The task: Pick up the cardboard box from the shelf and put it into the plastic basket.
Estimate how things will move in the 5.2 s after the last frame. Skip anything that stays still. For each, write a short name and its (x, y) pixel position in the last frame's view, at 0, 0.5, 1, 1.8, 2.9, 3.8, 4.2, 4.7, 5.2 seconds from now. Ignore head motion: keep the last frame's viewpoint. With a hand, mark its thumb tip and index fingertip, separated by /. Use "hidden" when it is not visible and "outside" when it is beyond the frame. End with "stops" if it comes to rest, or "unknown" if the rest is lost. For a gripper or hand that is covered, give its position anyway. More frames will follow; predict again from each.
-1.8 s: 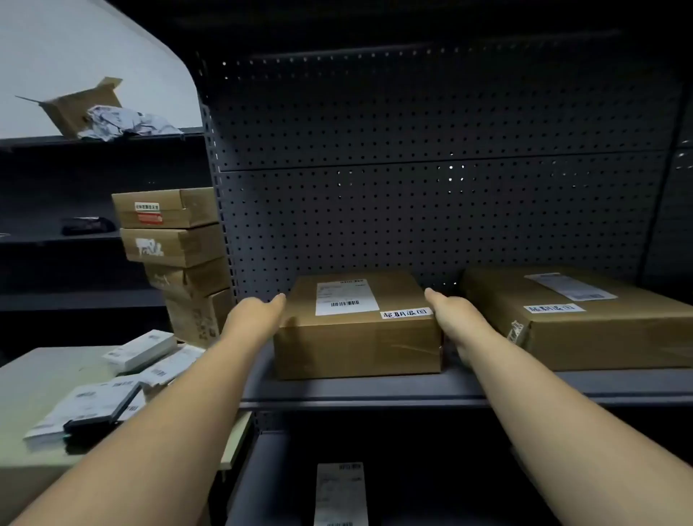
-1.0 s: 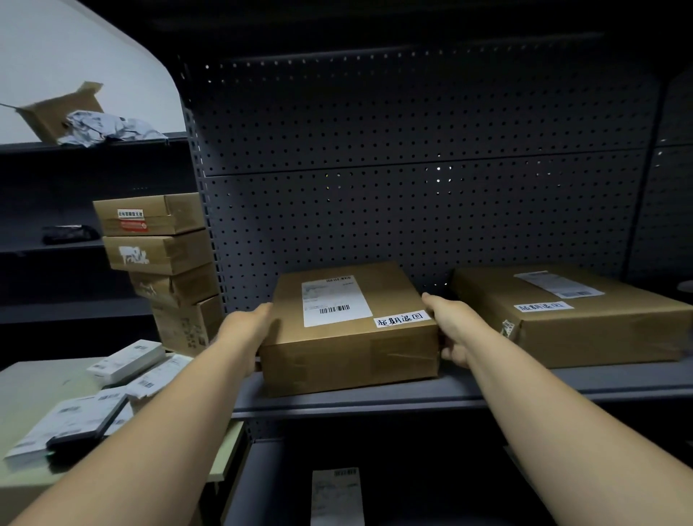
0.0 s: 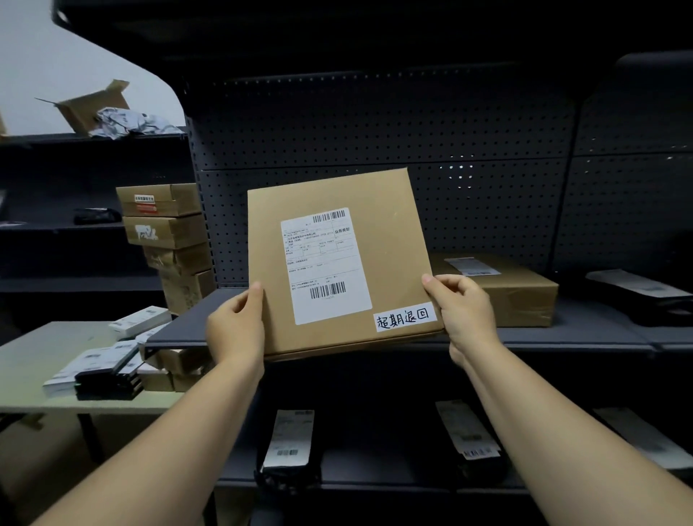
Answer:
flat cardboard box with large shipping label: (340, 264) (530, 268) outside outside outside outside outside outside outside
left hand: (251, 281)/(262, 292) (422, 283)/(426, 290) outside outside outside outside outside outside outside
right hand: (421, 273)/(426, 280) (659, 301)/(668, 290) outside unknown

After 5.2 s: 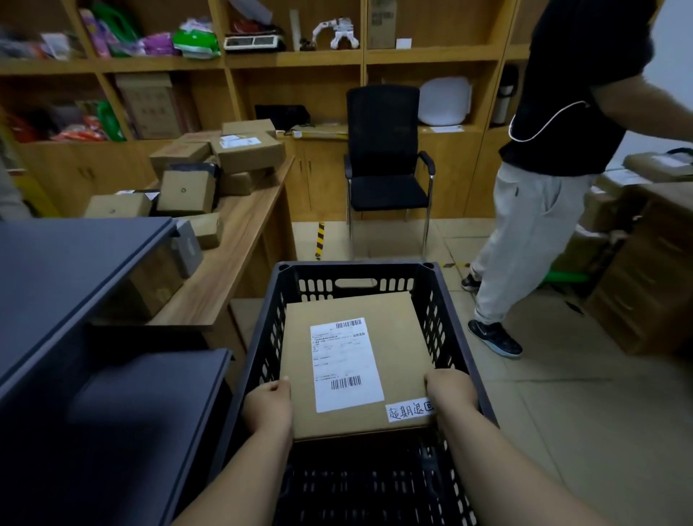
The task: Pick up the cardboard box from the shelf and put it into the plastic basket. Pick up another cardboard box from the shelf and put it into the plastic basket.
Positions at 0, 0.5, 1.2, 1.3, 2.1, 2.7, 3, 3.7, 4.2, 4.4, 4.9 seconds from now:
flat cardboard box with large shipping label: (357, 364) (358, 369) (359, 378) (358, 378) (361, 377) (361, 377) (361, 377) (361, 377) hidden hidden hidden
left hand: (284, 377)/(292, 384) (295, 376)/(304, 383) (303, 384)/(312, 389) (303, 384)/(311, 389) (309, 361)/(305, 362) (236, 494)/(218, 491) outside unknown
right hand: (439, 382)/(434, 388) (429, 385)/(427, 395) (417, 393)/(410, 391) (416, 393)/(410, 390) (396, 360)/(389, 352) (358, 471)/(350, 452) outside unknown

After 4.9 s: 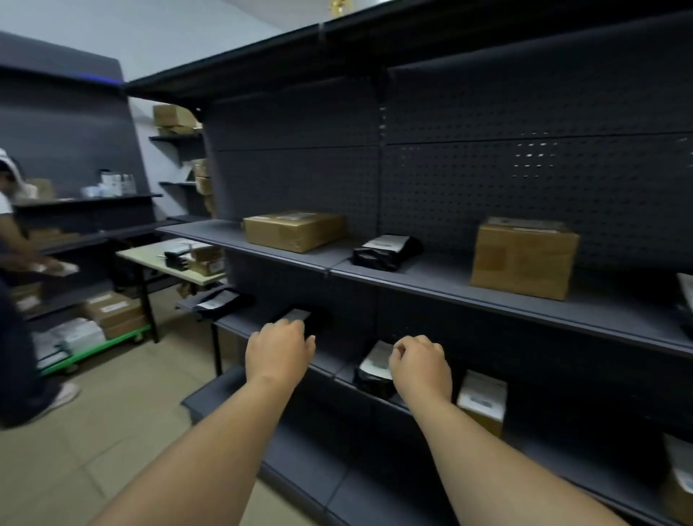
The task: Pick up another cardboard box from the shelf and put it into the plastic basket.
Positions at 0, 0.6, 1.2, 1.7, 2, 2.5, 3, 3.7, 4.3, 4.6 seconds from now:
flat cardboard box with clipped-corner label: (295, 231) (295, 231) (295, 231) (295, 231) (295, 231) (295, 231) (293, 232) (287, 209) (301, 197) (327, 199)
left hand: (313, 328)/(299, 334) (177, 312)/(167, 319) (200, 257)/(193, 264) (231, 226)/(226, 231) (245, 210)/(242, 215) (260, 206)/(256, 217) (272, 209)/(275, 220) (256, 198)/(260, 202) (272, 193)/(275, 193) (298, 194)/(304, 194)
right hand: (399, 343)/(395, 346) (261, 316)/(261, 319) (253, 256)/(253, 258) (282, 226)/(283, 228) (299, 214)/(301, 215) (318, 221)/(323, 229) (317, 221)/(313, 230) (308, 212)/(320, 214) (322, 208)/(330, 206) (345, 213)/(356, 209)

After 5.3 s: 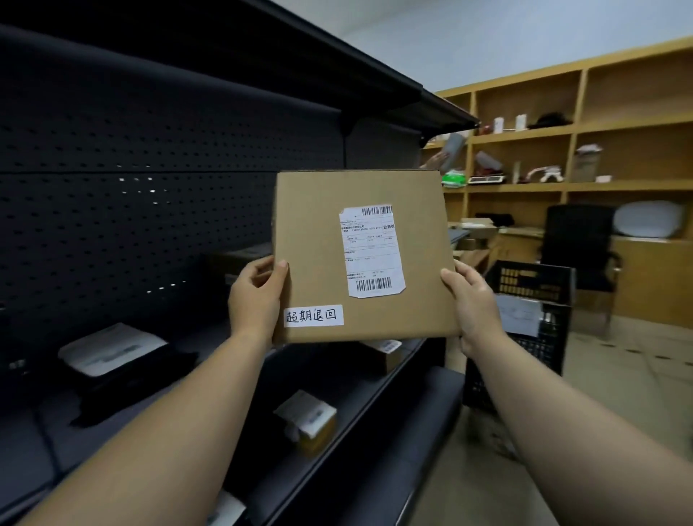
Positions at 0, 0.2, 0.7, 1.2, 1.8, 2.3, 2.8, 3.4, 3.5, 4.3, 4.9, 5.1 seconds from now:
flat cardboard box with clipped-corner label: (364, 256) (434, 257) (514, 268) (516, 252) (516, 252) (531, 242) (530, 256) (528, 279) (528, 282) (526, 298) stops
left hand: (281, 260)/(279, 258) (356, 259)/(353, 257) (448, 263)/(445, 262) (466, 243)/(462, 243) (474, 242)/(471, 243) (495, 234)/(490, 236) (499, 246)/(494, 249) (498, 269)/(496, 273) (498, 272)/(497, 276) (499, 291)/(499, 295) stops
right hand: (444, 269)/(444, 260) (510, 273)/(511, 265) (587, 285)/(588, 280) (569, 266)/(573, 264) (561, 260)/(566, 259) (570, 245)/(574, 247) (564, 258)/(564, 261) (560, 284)/(557, 290) (560, 287)/(559, 293) (555, 302)/(552, 307) (556, 300)/(554, 305) (556, 300)/(558, 305)

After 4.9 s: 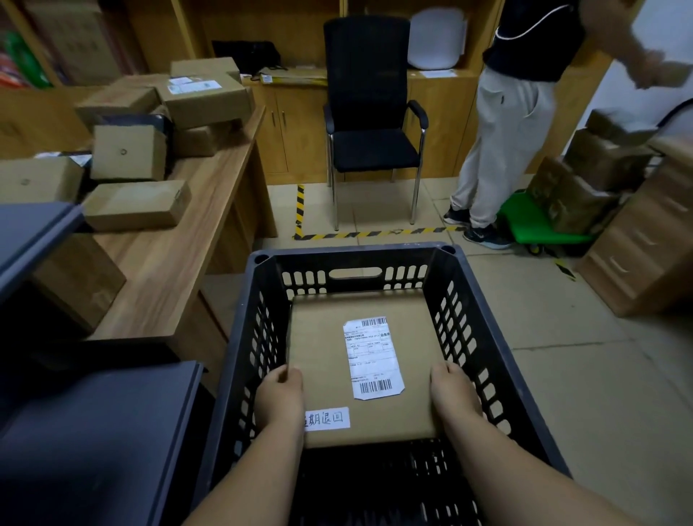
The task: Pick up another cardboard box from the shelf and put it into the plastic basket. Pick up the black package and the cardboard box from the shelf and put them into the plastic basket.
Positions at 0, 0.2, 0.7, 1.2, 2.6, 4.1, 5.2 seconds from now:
left hand: (291, 366)/(291, 365) (291, 366)/(291, 365) (312, 354)/(301, 335) (314, 416)/(298, 414) unknown
right hand: (439, 367)/(430, 367) (440, 368)/(437, 362) (420, 357)/(421, 331) (433, 385)/(419, 361) unknown

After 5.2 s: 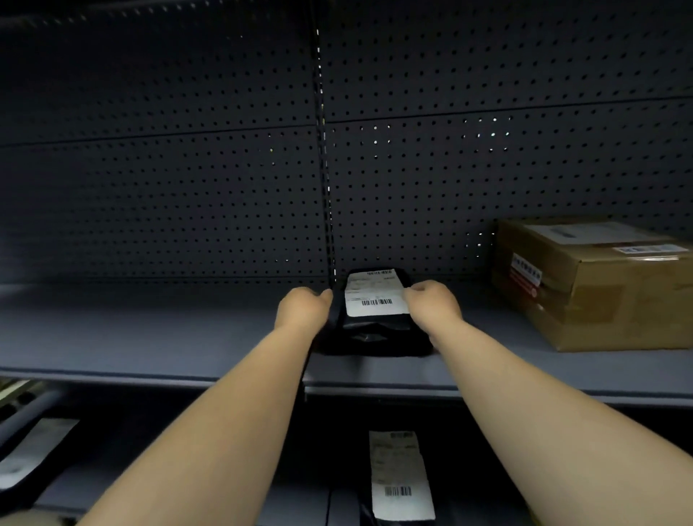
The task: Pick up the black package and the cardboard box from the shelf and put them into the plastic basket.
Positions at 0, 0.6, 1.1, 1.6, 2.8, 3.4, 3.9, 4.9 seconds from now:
black plastic package with white label: (375, 312) (372, 313) (358, 278) (373, 267) (372, 308) (371, 315) (379, 319) (379, 319)
left hand: (325, 288)/(322, 310) (343, 284)/(342, 303) (318, 267)/(329, 274) (328, 270)/(339, 266) (339, 289)/(337, 296) (340, 298)/(337, 309) (366, 263)/(355, 269) (553, 221)/(519, 222)
right hand: (408, 290)/(406, 291) (396, 291)/(388, 300) (395, 273)/(393, 266) (412, 271)/(417, 260) (399, 292)/(401, 301) (398, 299)/(401, 307) (419, 261)/(430, 255) (663, 213)/(658, 200)

